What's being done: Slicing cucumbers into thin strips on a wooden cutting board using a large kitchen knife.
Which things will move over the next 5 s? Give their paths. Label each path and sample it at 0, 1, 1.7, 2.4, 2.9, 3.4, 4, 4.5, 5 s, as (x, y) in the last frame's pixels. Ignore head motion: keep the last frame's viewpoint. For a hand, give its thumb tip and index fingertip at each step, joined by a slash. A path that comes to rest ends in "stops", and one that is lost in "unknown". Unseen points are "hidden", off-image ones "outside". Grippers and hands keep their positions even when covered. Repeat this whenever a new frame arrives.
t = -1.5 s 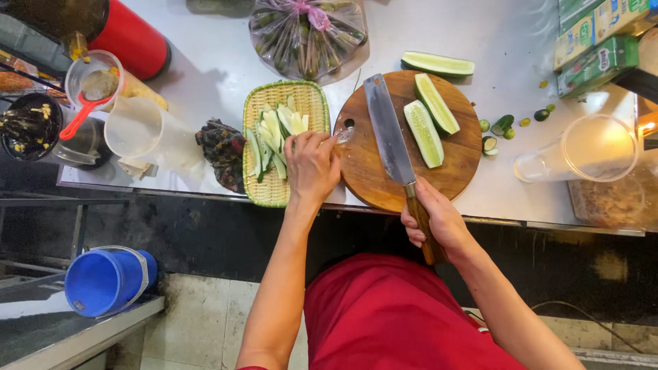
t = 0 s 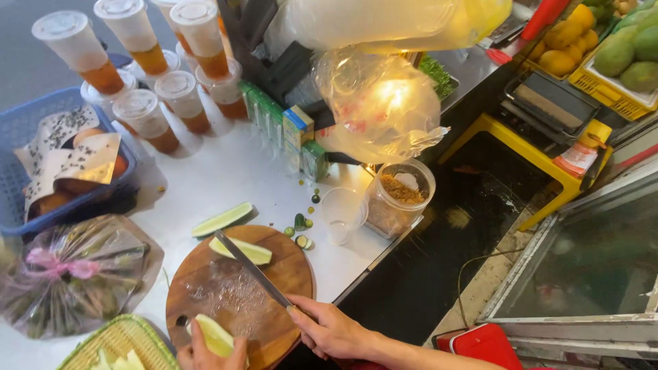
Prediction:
large kitchen knife with wooden handle: (263, 280) (238, 324) (236, 323) (256, 328) (234, 329) (229, 326) (240, 334) (238, 330) (229, 333)
cucumber piece: (215, 336) (227, 335) (232, 334) (232, 333) (228, 335) stops
left hand: (237, 341)/(194, 322) (243, 338)/(216, 322) (248, 342)/(225, 321) (245, 343)/(224, 319) (242, 345)/(223, 322) (245, 345)/(225, 325) stops
right hand: (292, 313)/(281, 298) (276, 346)/(271, 327) (272, 341)/(267, 326) (294, 349)/(287, 333) (274, 345)/(269, 328) (270, 343)/(265, 331) (279, 350)/(273, 334) (278, 345)/(272, 332) (269, 350)/(264, 333)

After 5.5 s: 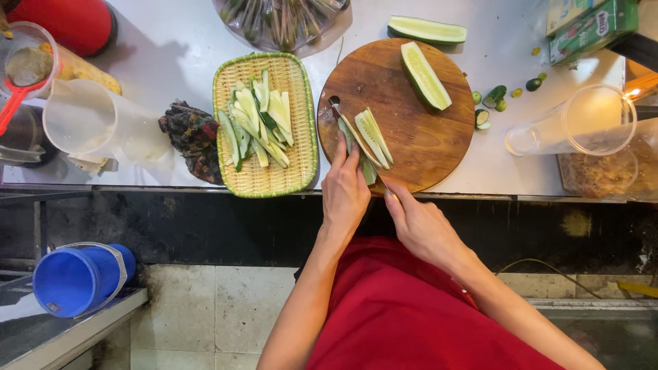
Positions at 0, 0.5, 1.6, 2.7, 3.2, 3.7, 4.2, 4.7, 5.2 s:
large kitchen knife with wooden handle: (360, 146) (367, 155) (374, 157) (364, 155) (357, 147) (365, 156) (362, 154) (356, 149) (363, 155)
right hand: (393, 203)/(390, 184) (396, 201)/(392, 180) (400, 202)/(397, 184) (392, 203)/(389, 185) (387, 193)/(384, 176) (392, 202)/(389, 183) (388, 200)/(386, 181) (381, 194)/(378, 176) (389, 202)/(386, 186)

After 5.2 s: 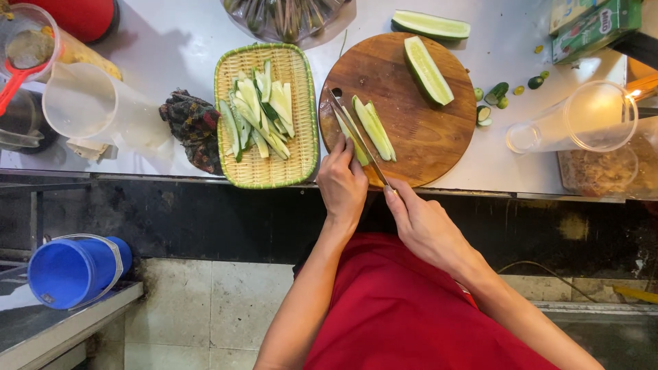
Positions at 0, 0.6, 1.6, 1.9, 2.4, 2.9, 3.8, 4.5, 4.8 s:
large kitchen knife with wooden handle: (365, 148) (369, 159) (358, 142) (363, 143) (357, 146) (354, 143) (391, 147) (378, 128) (375, 124)
cucumber piece: (354, 139) (355, 140) (349, 137) (348, 137) (348, 138) (349, 142) (394, 125) (427, 104) (427, 104)
cucumber piece: (429, 71) (429, 71) (429, 71) (429, 71) (429, 71) (429, 71) (429, 71) (440, 11) (413, 22)
left hand: (353, 157)/(349, 138) (353, 156)/(351, 137) (351, 148)/(345, 139) (352, 147)/(345, 139) (349, 151)/(344, 140) (348, 154)/(343, 146) (383, 139)/(367, 124) (471, 17)/outside (432, 51)/outside
right hand: (391, 195)/(388, 179) (393, 205)/(391, 187) (387, 188)/(384, 172) (388, 192)/(388, 172) (384, 192)/(381, 176) (383, 188)/(378, 172) (414, 199)/(415, 168) unknown

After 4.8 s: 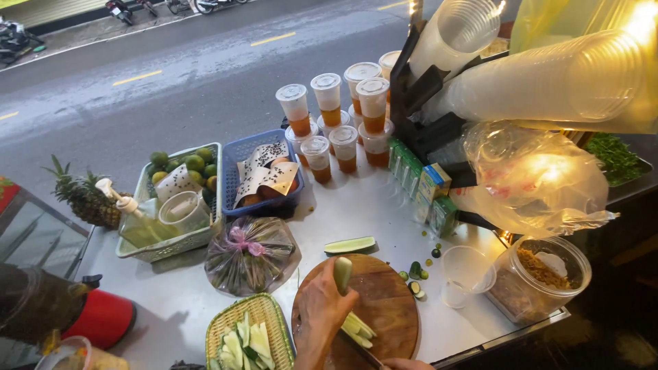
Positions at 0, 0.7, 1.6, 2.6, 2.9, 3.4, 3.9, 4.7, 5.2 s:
large kitchen knife with wooden handle: (362, 351) (360, 335) (355, 349) (351, 356) (346, 359) (351, 360) outside (346, 363) (347, 362)
cucumber piece: (341, 275) (345, 336) (350, 366) stops
left hand: (349, 289)/(333, 261) (353, 346)/(339, 329) (345, 367)/(334, 349) (344, 369)/(336, 350) outside/(335, 350) outside/(335, 352) outside/(337, 351) outside/(336, 352) outside/(335, 356)
right hand: (390, 369)/(383, 361) outside/(386, 357) outside outside outside outside outside outside outside

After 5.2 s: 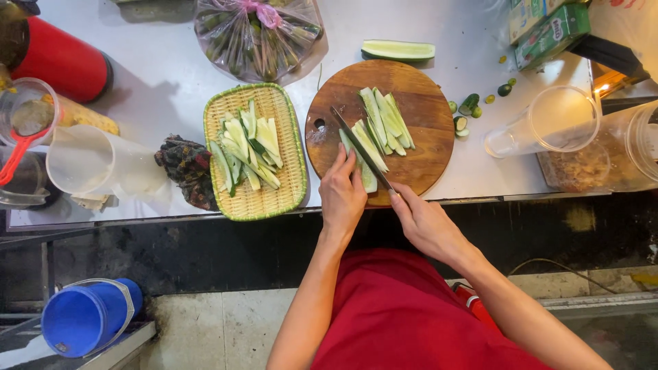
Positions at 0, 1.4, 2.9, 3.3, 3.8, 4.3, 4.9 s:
large kitchen knife with wooden handle: (367, 158) (360, 155) (364, 172) (356, 161) (354, 158) (364, 165) (359, 171)
cucumber piece: (360, 160) (356, 160) (347, 156) (348, 156) (349, 157) stops
left hand: (357, 169)/(351, 148) (353, 168)/(350, 143) (343, 166)/(336, 144) (347, 170)/(341, 147) stops
right hand: (394, 198)/(390, 182) (384, 196)/(381, 183) (390, 209)/(386, 195) (381, 198)/(379, 184) (380, 199)/(377, 188) (393, 205)/(389, 194) (385, 210)/(382, 197)

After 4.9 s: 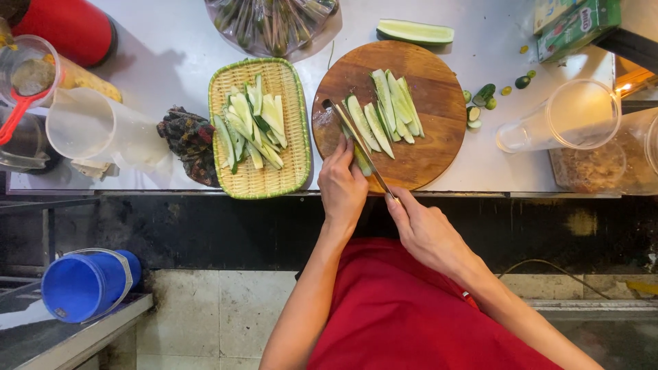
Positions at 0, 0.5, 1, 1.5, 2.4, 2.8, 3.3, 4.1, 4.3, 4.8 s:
large kitchen knife with wooden handle: (369, 161) (372, 156) (367, 158) (364, 152) (368, 165) (361, 154) (364, 156) (355, 150) (362, 156) (358, 158)
left hand: (354, 161)/(350, 137) (352, 159)/(350, 138) (355, 160)/(350, 137) (356, 163)/(348, 145) (351, 155)/(346, 141) (342, 146)/(333, 137) (348, 151)/(343, 142) (347, 156)/(343, 151) stops
right hand: (392, 203)/(390, 189) (397, 198)/(394, 185) (388, 199)/(385, 181) (384, 194)/(383, 177) (390, 208)/(389, 190) (382, 194)/(383, 177) (386, 198)/(385, 182) (378, 190)/(378, 175) (385, 197)/(385, 181) (381, 198)/(381, 183)

